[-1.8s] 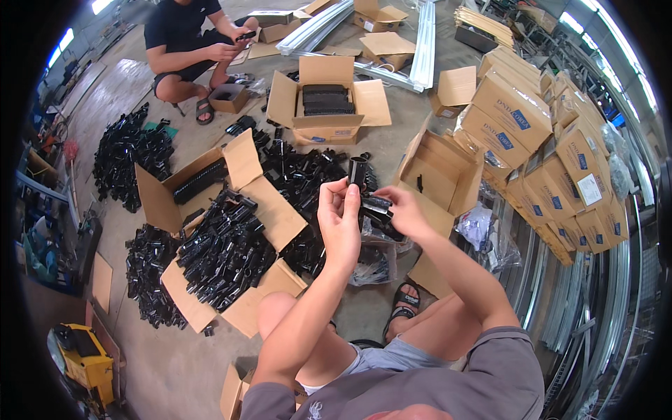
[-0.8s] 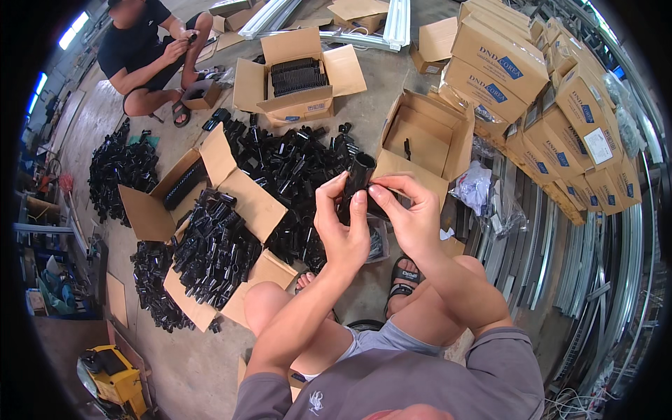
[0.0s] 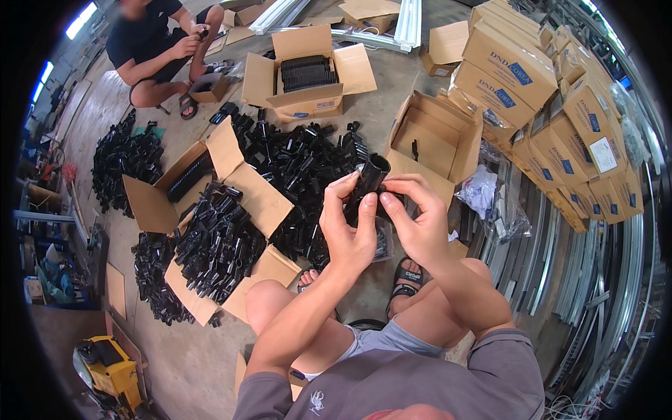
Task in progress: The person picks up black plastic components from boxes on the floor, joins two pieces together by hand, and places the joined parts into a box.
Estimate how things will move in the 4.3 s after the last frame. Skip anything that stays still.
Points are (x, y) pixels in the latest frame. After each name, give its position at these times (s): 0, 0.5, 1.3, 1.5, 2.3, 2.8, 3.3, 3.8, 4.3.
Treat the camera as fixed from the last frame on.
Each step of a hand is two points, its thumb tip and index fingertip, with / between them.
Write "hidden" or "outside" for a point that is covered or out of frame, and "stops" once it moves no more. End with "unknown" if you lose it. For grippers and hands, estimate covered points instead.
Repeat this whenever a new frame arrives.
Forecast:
black T-shaped pipe joint: (366, 185) (372, 186) (375, 186) (371, 189) (369, 189) (372, 185) (375, 178) (390, 187) (393, 185)
left hand: (369, 194)/(354, 178) (374, 196)/(359, 179) (377, 199)/(363, 183) (374, 200)/(361, 185) (370, 197)/(359, 182) (372, 196)/(362, 181) (373, 185)/(370, 173) (392, 215)/(396, 207) (399, 224)/(395, 203)
right hand: (384, 196)/(386, 186) (388, 196)/(391, 187) (392, 197)/(394, 189) (386, 200)/(391, 185) (384, 199)/(388, 188) (389, 194)/(392, 184) (394, 179)/(387, 189) (418, 168)/(405, 178) (425, 171)/(407, 173)

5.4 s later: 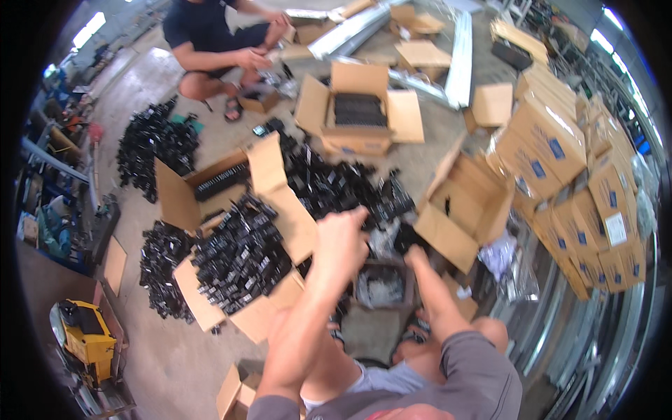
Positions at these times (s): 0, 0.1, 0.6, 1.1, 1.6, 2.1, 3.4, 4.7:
black T-shaped pipe joint: (380, 213) (375, 219) (390, 216) (392, 221) (397, 234) (407, 251) (398, 255) (421, 229)
small black bolt: hidden hidden hidden (418, 234) (435, 246) (407, 245) hidden hidden
left hand: (363, 238)/(363, 216) (360, 241)/(360, 219) (373, 236)/(372, 213) (376, 243)/(376, 221) (377, 252)/(378, 230) (389, 263)/(391, 243) (394, 263)/(394, 244) (408, 238)/(406, 227)
right hand: (407, 254)/(409, 251) (404, 257)/(406, 254) (405, 250)/(409, 245) (428, 226)/(426, 229) (445, 245)/(434, 227) (417, 250)/(418, 243) (406, 261)/(407, 255) (439, 234)/(427, 232)

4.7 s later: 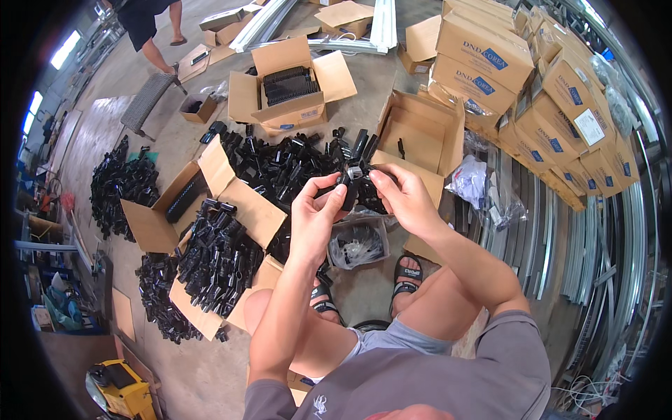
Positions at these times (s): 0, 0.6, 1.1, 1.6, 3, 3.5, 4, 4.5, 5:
black T-shaped pipe joint: (356, 174) (364, 178) (368, 184) (328, 160) (336, 181) (347, 180) (347, 173) (354, 178) (351, 181)
small silver nut: hidden hidden hidden hidden hidden (357, 175) (348, 188) hidden hidden
left hand: (342, 187)/(341, 177) (342, 187)/(352, 188) (356, 197)/(363, 196) (325, 185)/(335, 179) (343, 193)/(344, 193) (348, 193)/(342, 191) (363, 194)/(344, 187) (357, 195)/(345, 188) (354, 195)/(339, 185)
right hand: (374, 173)/(367, 176) (371, 176)/(379, 177) (376, 172)/(387, 183) (359, 245)/(363, 240) (353, 251)/(352, 246) (365, 174)/(369, 171) (356, 186)/(357, 182) stops

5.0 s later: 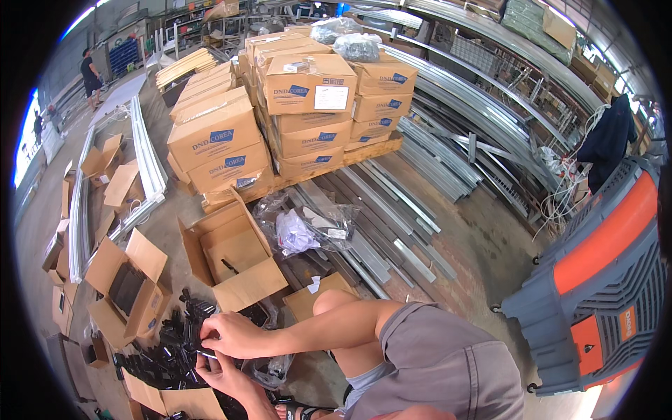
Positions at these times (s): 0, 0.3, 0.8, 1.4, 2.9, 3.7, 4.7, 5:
black T-shaped pipe joint: (204, 341) (207, 337) (201, 329) (199, 334) (202, 332) (205, 340) (212, 403) (230, 384)
left hand: (214, 348)/(203, 349) (216, 347)/(203, 346) (219, 343)/(206, 345) (218, 344)/(205, 346) (221, 341)/(209, 344) (218, 344)/(212, 343) (226, 397)/(226, 403) (250, 384)/(245, 390)
right hand: (208, 344)/(209, 337) (208, 342)/(211, 336) (207, 339)/(213, 333) (207, 340)/(213, 334) (212, 338)/(216, 333) (212, 303)/(221, 319) (233, 363)/(233, 361) (240, 385)/(240, 378)

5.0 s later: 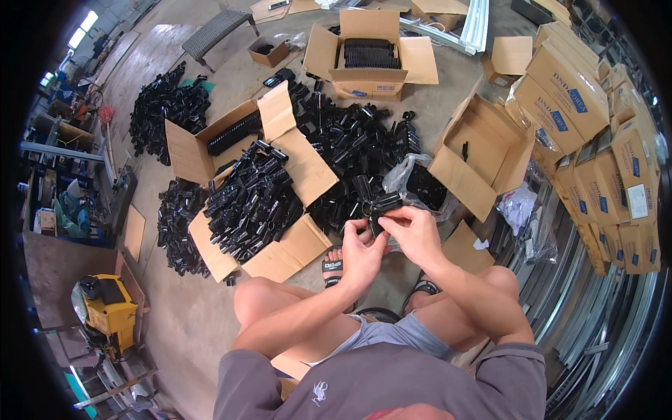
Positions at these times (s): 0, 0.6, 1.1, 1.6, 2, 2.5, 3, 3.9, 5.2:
black T-shaped pipe joint: (374, 207) (380, 205) (339, 167) hidden hidden hidden hidden hidden hidden
black T-shaped pipe joint: hidden hidden hidden hidden hidden hidden hidden (416, 148) (431, 165)
left hand: (386, 229)/(371, 223) (385, 224)/(370, 218) (354, 182)/(348, 181) (386, 224)/(393, 226) (406, 282)/(403, 271) (415, 296)/(422, 278) (423, 283)/(427, 266) (429, 286)/(434, 271) (434, 175)/(422, 175)
right hand: (382, 220)/(385, 215) (382, 215)/(388, 216) (390, 210)/(393, 211) (392, 237)/(393, 241) (452, 177)/(454, 193) (417, 198)/(418, 196) (417, 155)/(423, 145) (409, 154)/(418, 154) (437, 164)/(444, 162)

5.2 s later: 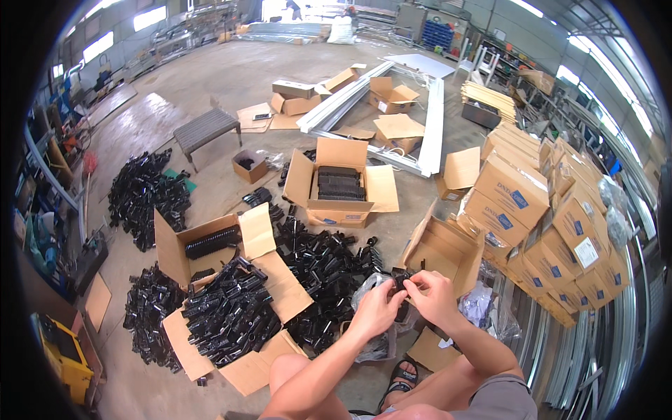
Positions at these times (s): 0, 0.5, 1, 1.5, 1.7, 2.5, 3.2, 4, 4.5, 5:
black T-shaped pipe joint: (401, 286) (403, 302) (409, 306) (394, 311) (395, 312) (400, 314) (410, 317) (373, 285) (375, 287) (377, 292)
left hand: (404, 294)/(394, 294) (400, 309)/(399, 308) (413, 327)/(409, 315) (406, 330)/(401, 316) (406, 328)/(401, 317) (414, 335)/(411, 322) (419, 336)/(416, 323) (365, 296)/(361, 281) (373, 304)/(369, 284) (375, 303)/(370, 284)
right hand: (407, 284)/(412, 282) (422, 307)/(421, 306) (421, 312)/(420, 300) (416, 321)/(417, 307) (411, 323)/(413, 307) (427, 308)/(418, 301) (428, 311)/(427, 304) (373, 311)/(379, 308) (380, 312)/(384, 311) (379, 314)/(382, 310)

